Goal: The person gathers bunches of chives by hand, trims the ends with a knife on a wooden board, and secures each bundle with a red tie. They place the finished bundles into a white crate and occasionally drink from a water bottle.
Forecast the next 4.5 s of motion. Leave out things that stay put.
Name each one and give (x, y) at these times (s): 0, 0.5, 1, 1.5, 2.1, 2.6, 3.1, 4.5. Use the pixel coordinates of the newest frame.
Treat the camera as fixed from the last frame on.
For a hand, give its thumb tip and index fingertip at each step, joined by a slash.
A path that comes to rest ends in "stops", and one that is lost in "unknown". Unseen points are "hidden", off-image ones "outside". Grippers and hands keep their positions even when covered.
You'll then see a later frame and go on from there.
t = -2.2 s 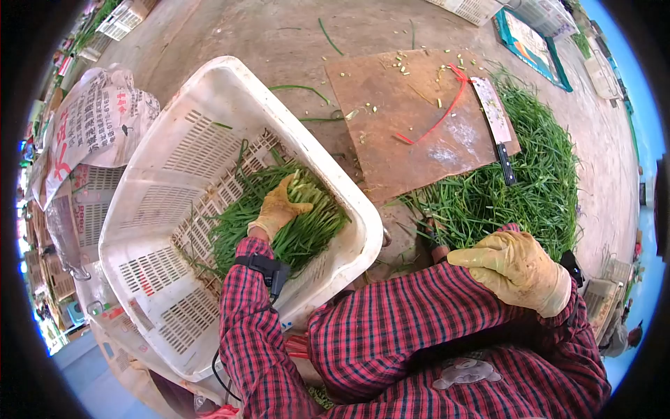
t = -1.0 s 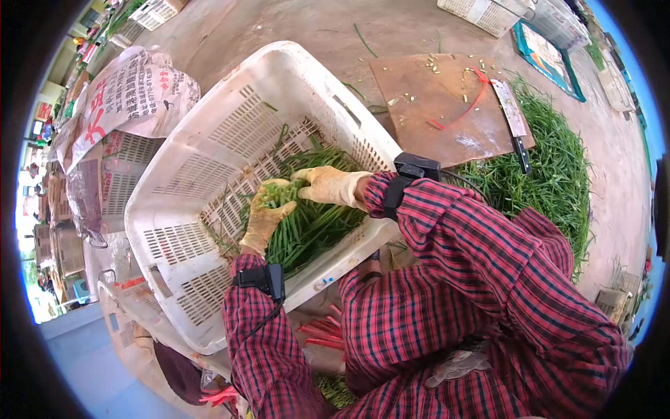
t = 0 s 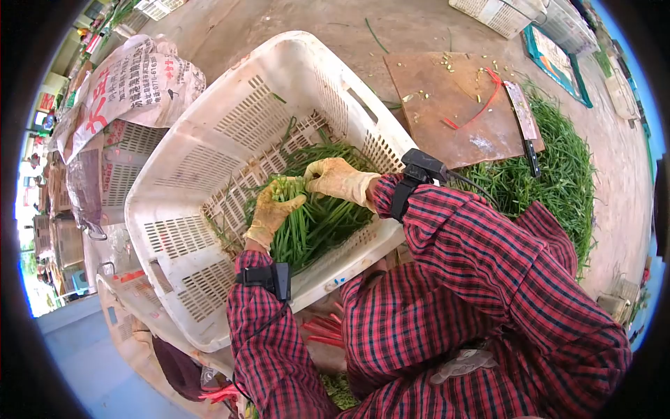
bunch of green chives: (301, 218) (292, 218) (215, 237) hidden hidden (640, 239) (619, 262) (615, 248)
left hand: (302, 198)/(296, 180) (281, 192)/(279, 179) (140, 240)/(138, 227) unknown
right hand: (307, 186)/(305, 182) (323, 189)/(319, 184) (348, 196)/(343, 191) (451, 265)/(339, 286) (641, 306)/(635, 304) (622, 275)/(619, 265) (601, 301)/(596, 276) (589, 264)/(583, 259)

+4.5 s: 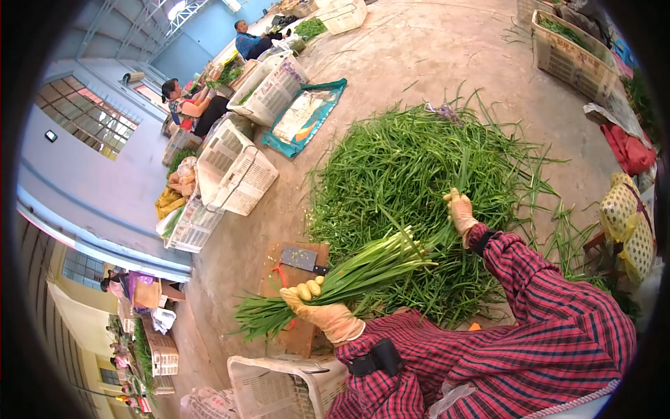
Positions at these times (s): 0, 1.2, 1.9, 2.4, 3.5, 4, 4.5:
bunch of green chives: (340, 281) (363, 274) (349, 271) (346, 279) (333, 290) (346, 277) (346, 284)
left hand: (280, 294)/(302, 300) (297, 284)/(306, 272) (289, 289)/(300, 281) (282, 309)/(294, 305) (285, 306)/(293, 299) (285, 311)/(290, 300) (283, 318)/(291, 314)
right hand: (454, 185)/(446, 196) (428, 239)/(417, 241) (405, 271)/(392, 261) (450, 227)/(451, 235) (373, 285)/(367, 268) (443, 263)/(435, 246) (401, 300)/(400, 306)

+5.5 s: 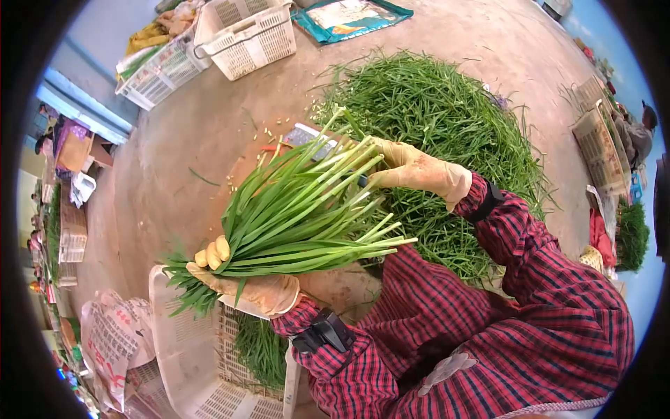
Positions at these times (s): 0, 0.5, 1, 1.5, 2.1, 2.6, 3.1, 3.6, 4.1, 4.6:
bunch of green chives: (288, 215) (397, 281) (489, 299) (519, 297) (509, 290) (513, 286) (500, 296) (490, 296) (486, 290) (476, 299)
left hand: (197, 267)/(210, 269) (274, 373)/(299, 370) outside/(450, 405) (521, 387)/(509, 381) (508, 385)/(491, 377) (510, 373)/(495, 365) (474, 382)/(492, 370) (464, 376)/(477, 367) (454, 368)/(461, 362) (451, 345)/(452, 346)
right hand: (368, 183)/(346, 164) (496, 231)/(495, 218) (558, 264)/(544, 260) (570, 212)/(553, 218) (558, 273)/(542, 263) (540, 264)/(531, 267) (544, 210)/(520, 215) (530, 226)/(515, 215) (531, 239)/(515, 242) (552, 217)/(550, 220)

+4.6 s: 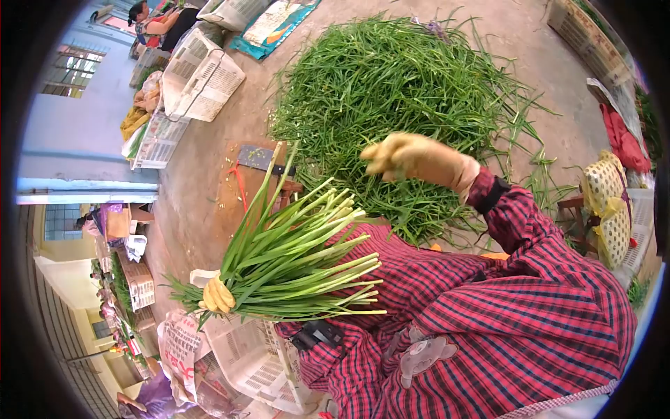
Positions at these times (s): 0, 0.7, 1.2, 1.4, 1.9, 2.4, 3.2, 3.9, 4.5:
bunch of green chives: (283, 262) (249, 240) (249, 212) (216, 220) (213, 227) (198, 246) (214, 244) (243, 235) (262, 250)
left hand: (196, 282)/(214, 287) (178, 265)/(190, 271) (179, 254)/(187, 239) (196, 264)/(180, 260) (196, 263)/(178, 259) (171, 290)/(165, 272) (200, 301)/(175, 295) (204, 279)/(190, 274) (189, 288)/(200, 285)
right hand: (391, 153)/(379, 160) (404, 144)/(393, 157) (312, 199)/(309, 201) (381, 186)/(364, 180) (321, 217)/(310, 216) (299, 224)/(296, 232) (340, 184)/(326, 180) (306, 223)/(294, 207) (318, 196)/(315, 191)

